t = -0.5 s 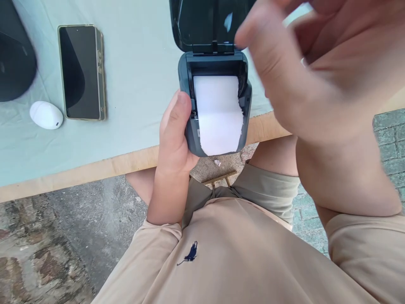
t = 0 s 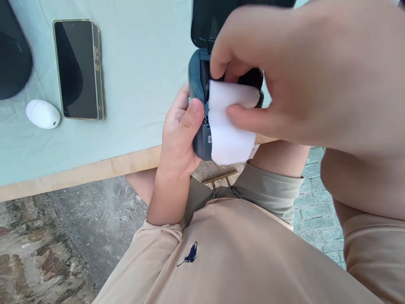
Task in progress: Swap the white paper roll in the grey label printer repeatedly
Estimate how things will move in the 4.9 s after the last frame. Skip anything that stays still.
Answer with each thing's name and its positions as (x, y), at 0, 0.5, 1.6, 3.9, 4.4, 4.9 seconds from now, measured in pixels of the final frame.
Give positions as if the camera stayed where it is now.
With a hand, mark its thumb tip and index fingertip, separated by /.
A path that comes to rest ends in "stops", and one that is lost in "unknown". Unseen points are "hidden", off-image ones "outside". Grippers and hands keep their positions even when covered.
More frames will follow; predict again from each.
grey label printer: (218, 89) (224, 94) (226, 94) (222, 99) (239, 109) (258, 108)
thick white paper roll: (232, 110) hidden (288, 59) stops
thin white paper roll: hidden hidden hidden (222, 139) (238, 156) (253, 156)
left hand: (178, 93)/(210, 77) (193, 85)/(218, 70) (193, 86)/(217, 70) (215, 138)/(190, 69) (224, 160)/(189, 62) (125, 81)/(77, 32)

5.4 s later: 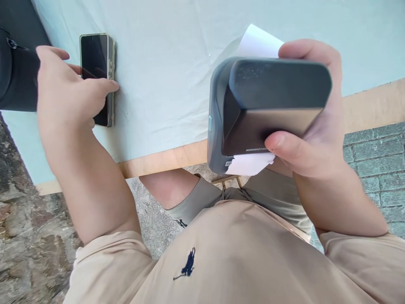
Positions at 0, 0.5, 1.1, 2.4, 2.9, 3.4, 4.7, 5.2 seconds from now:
grey label printer: (266, 114) (266, 112) (265, 113) (268, 111) (267, 112) (266, 113) (263, 119) (202, 95)
thin white paper roll: (251, 164) (248, 163) (247, 162) (247, 163) (247, 164) (247, 165) (246, 167) (204, 152)
black smartphone in clear case: (97, 76) (119, 90) (118, 92) hidden hidden (121, 92) (100, 85) (100, 85)
left hand: (108, 110)/(70, 54) (128, 102)/(79, 57) (117, 100)/(96, 72) unknown
right hand: (262, 146)/(267, 57) (261, 152)/(266, 62) (258, 149)/(270, 53) (261, 150)/(271, 54) (263, 149)/(273, 50) (264, 152)/(273, 54) (270, 154)/(286, 58) (192, 101)/(220, 23)

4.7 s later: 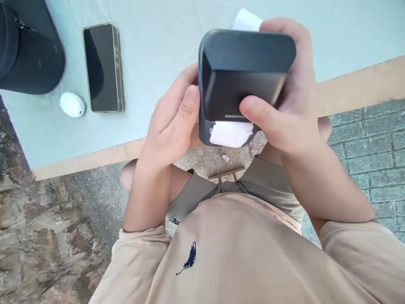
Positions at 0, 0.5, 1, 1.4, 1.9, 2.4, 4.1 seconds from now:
grey label printer: (244, 84) (190, 62) (173, 41) (167, 84) (163, 74) (182, 65) hidden
thin white paper roll: (231, 133) (191, 119) (179, 98) (176, 126) (203, 120) (201, 91) hidden
right hand: (245, 107)/(263, 31) (177, 51)/outside (175, 5)/outside (172, 112)/(144, 45) (143, 91)/(139, 27) (195, 48)/(192, 40) outside

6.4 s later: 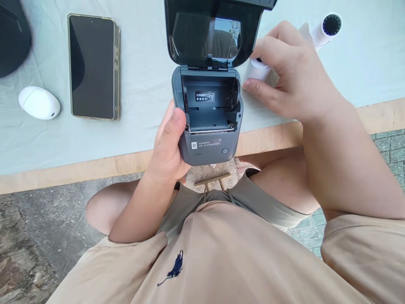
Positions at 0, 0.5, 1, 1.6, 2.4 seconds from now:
thick white paper roll: (258, 71) (277, 45) (240, 97) (207, 111) (208, 124)
left hand: (167, 93)/(202, 78) (169, 91)/(198, 80) (181, 94)/(201, 82) (176, 93)/(200, 84) (207, 120)/(195, 94)
right hand: (246, 87)/(230, 50) (269, 51)/(266, 27) (222, 121)/(236, 99) (215, 106)/(214, 114) (217, 142)/(209, 97)

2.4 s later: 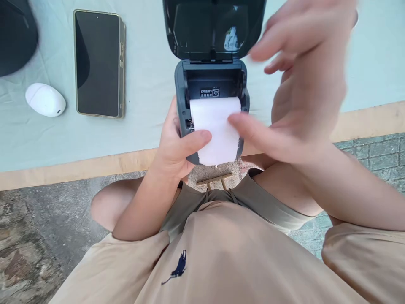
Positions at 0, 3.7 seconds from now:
left hand: (215, 119)/(203, 91) (168, 85)/(200, 71)

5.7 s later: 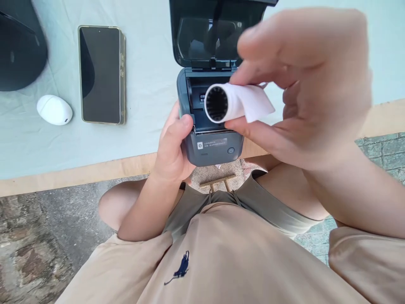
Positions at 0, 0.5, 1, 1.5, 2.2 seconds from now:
grey label printer: (211, 101) (215, 106) (208, 102) (219, 107) (213, 116)
thin white paper roll: (233, 102) (218, 113) (211, 120) (221, 128) (219, 155)
left hand: (189, 105)/(205, 92) (199, 113)/(205, 103) (203, 128)/(198, 98) (222, 147)/(201, 91) (205, 127)/(207, 98)
right hand: (235, 116)/(229, 86) (233, 95)/(223, 111) (224, 122)/(222, 116) (264, 79)/(249, 17) (226, 129)/(212, 105)

